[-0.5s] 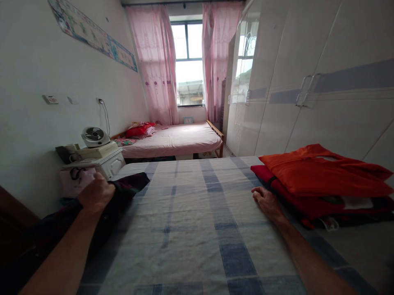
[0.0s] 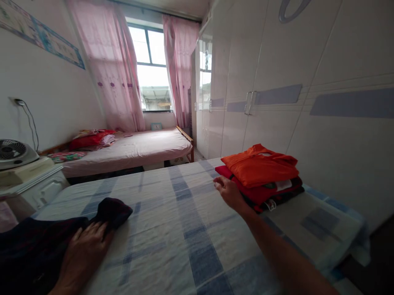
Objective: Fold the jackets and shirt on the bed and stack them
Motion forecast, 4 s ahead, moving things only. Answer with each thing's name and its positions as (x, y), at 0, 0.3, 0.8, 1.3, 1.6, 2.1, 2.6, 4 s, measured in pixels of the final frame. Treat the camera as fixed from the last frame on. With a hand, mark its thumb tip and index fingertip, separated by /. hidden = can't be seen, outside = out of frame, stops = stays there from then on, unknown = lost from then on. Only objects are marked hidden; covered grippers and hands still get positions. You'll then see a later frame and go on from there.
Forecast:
dark plaid shirt: (43, 250) (1, 276) stops
orange jacket: (260, 166) (256, 165) (229, 156) (164, 213) (174, 217) stops
left hand: (111, 231)/(110, 223) (110, 227)/(107, 210) (120, 221)/(120, 206) (158, 221)/(152, 205) (169, 224)/(167, 212) (167, 221)/(166, 219) (167, 220)/(166, 218) (161, 225)/(161, 223)
right hand: (219, 182)/(215, 180) (251, 158)/(259, 154) (198, 156)/(197, 162) (185, 179)/(186, 185) (208, 188)/(208, 198) stops

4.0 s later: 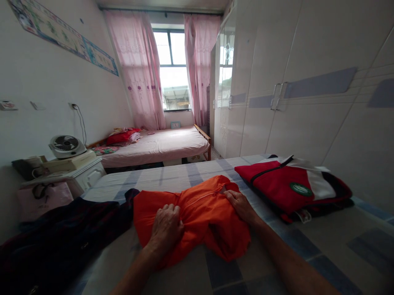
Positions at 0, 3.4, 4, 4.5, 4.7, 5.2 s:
orange jacket: (194, 216) (76, 217) (56, 226) stops
left hand: (178, 220)/(178, 218) (133, 221)/(136, 208) (173, 233)/(177, 230) (170, 235)/(170, 240) (170, 233)/(169, 237) (155, 215)/(152, 225)
right hand: (226, 192)/(227, 201) (243, 176)/(239, 172) (269, 167)/(281, 167) (274, 168)/(284, 171) (276, 169)/(282, 172) (280, 171)/(286, 172)

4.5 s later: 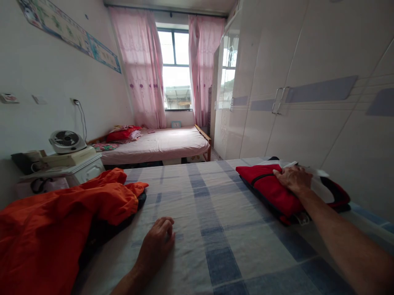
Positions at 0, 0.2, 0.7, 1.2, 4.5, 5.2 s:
red jacket with white stripes: (289, 188) (290, 187) (286, 192) (273, 183) (31, 244) (74, 222)
left hand: (171, 232)/(171, 237) (171, 230)/(170, 235) (157, 213)/(154, 222) (157, 216)/(156, 217) (129, 199)/(127, 200) (123, 165)/(119, 167)
right hand: (274, 170)/(283, 174) (276, 172)/(282, 175) (280, 174)/(285, 175) (248, 174)/(256, 182) (239, 191)/(236, 193) (239, 191)/(236, 193)

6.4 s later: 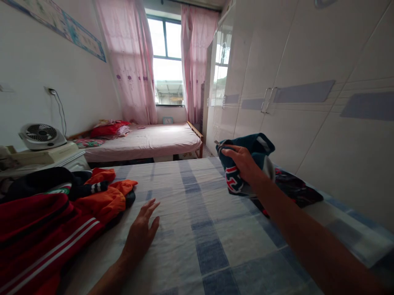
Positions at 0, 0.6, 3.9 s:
teal varsity jacket: (246, 160) (180, 209) (41, 215)
right hand: (222, 150)/(217, 149) (220, 179)/(215, 185) (225, 187)/(220, 188)

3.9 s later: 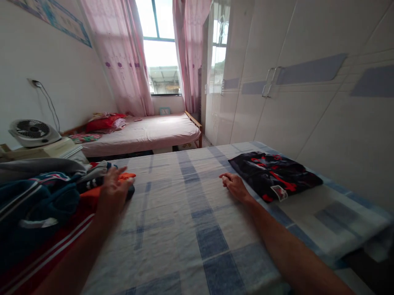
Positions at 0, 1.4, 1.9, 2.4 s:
black jacket with red numbers: (274, 175) (273, 175) (270, 174) (201, 203)
right hand: (225, 176)/(221, 177) (270, 171)/(283, 174) (267, 151)/(265, 156) (204, 140)/(206, 147)

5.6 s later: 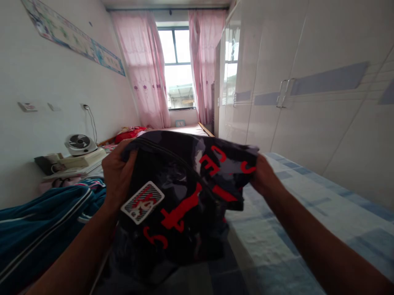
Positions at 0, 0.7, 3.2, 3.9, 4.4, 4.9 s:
black jacket with red numbers: (182, 201) (241, 236) (225, 219) (222, 220) (218, 215) (207, 137)
left hand: (141, 147)/(147, 145) (199, 198)/(198, 196) (160, 201)/(159, 205) (161, 201)/(161, 203) (162, 178)/(156, 178) (142, 122)/(133, 111)
right hand: (240, 152)/(236, 152) (292, 189)/(284, 188) (271, 184)/(272, 185) (271, 174)/(270, 177) (251, 168)/(253, 172) (277, 113)/(273, 115)

